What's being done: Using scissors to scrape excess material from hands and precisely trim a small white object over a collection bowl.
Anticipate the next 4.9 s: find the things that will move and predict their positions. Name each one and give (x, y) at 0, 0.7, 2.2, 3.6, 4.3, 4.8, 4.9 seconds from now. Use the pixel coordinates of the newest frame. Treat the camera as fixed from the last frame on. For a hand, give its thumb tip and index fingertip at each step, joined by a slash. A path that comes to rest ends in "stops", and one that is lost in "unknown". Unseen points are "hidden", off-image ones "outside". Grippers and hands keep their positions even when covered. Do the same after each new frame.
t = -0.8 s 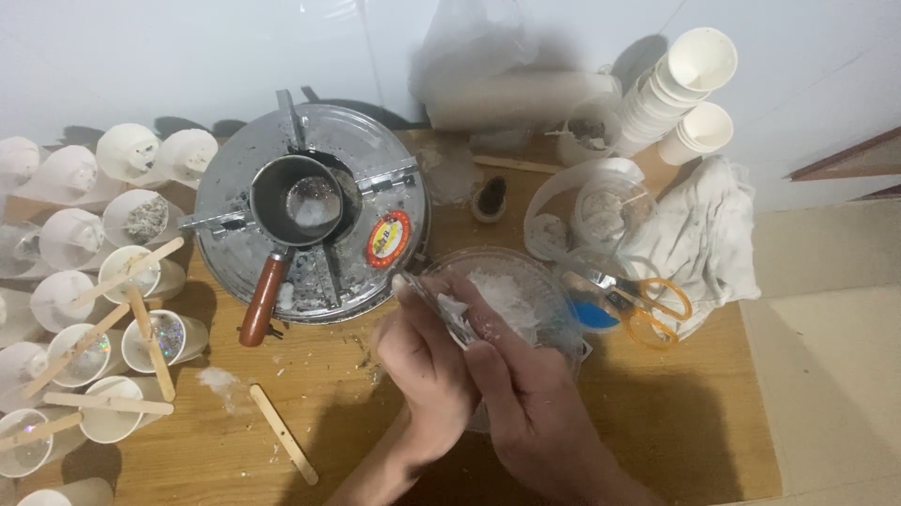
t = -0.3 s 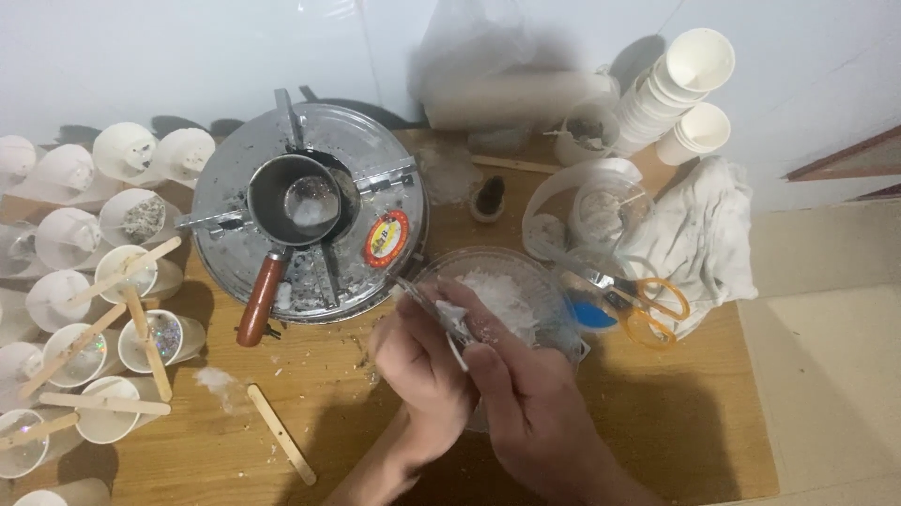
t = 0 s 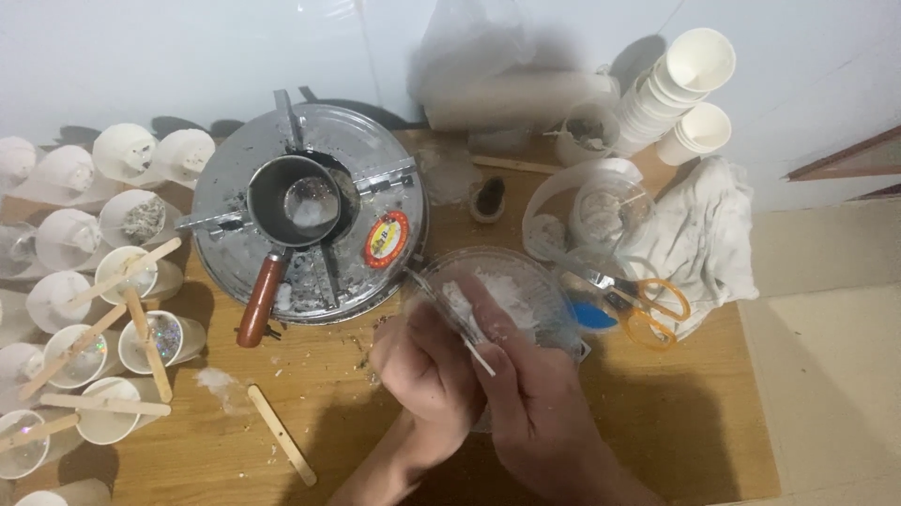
thin metal blade: (439, 302) (441, 296) (444, 298) (482, 301) (472, 296) (490, 291) (490, 292)
small white wax piece with wick: (458, 305) (465, 322) (454, 310) (470, 310) (461, 296) stops
left hand: (418, 306)/(441, 358) (429, 313)/(457, 357) (402, 285)/(450, 343) (446, 262)/(489, 322) (443, 241)/(442, 322) (442, 264)/(443, 335) (432, 270)/(439, 333)
right hand: (486, 349)/(467, 278) (488, 341)/(456, 299) (480, 340)/(456, 289) (512, 326)/(472, 272) (507, 327)/(479, 288) (512, 317)/(509, 335) (508, 319)/(477, 269)

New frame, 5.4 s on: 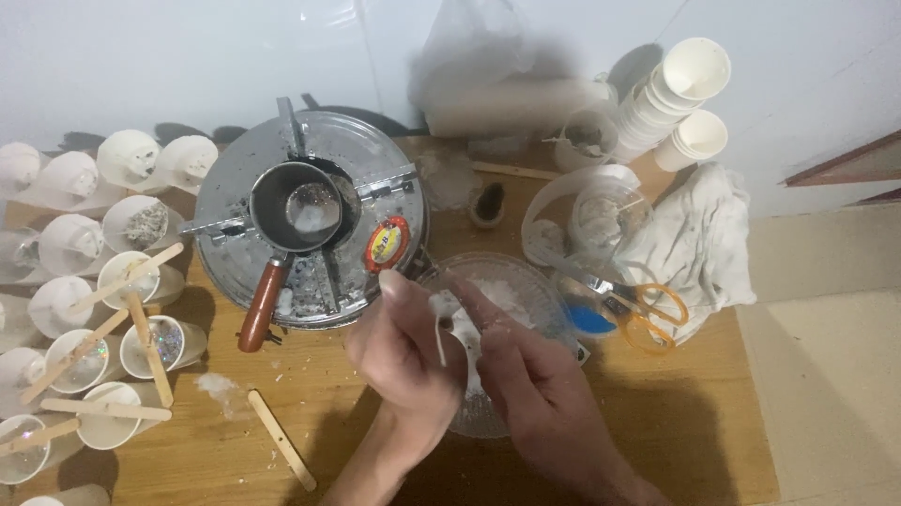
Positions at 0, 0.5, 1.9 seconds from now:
left hand: (402, 296)/(439, 333) (412, 287)/(442, 332) (420, 308)/(453, 343)
right hand: (489, 335)/(461, 346) (484, 333)/(451, 287) (485, 344)/(455, 288)

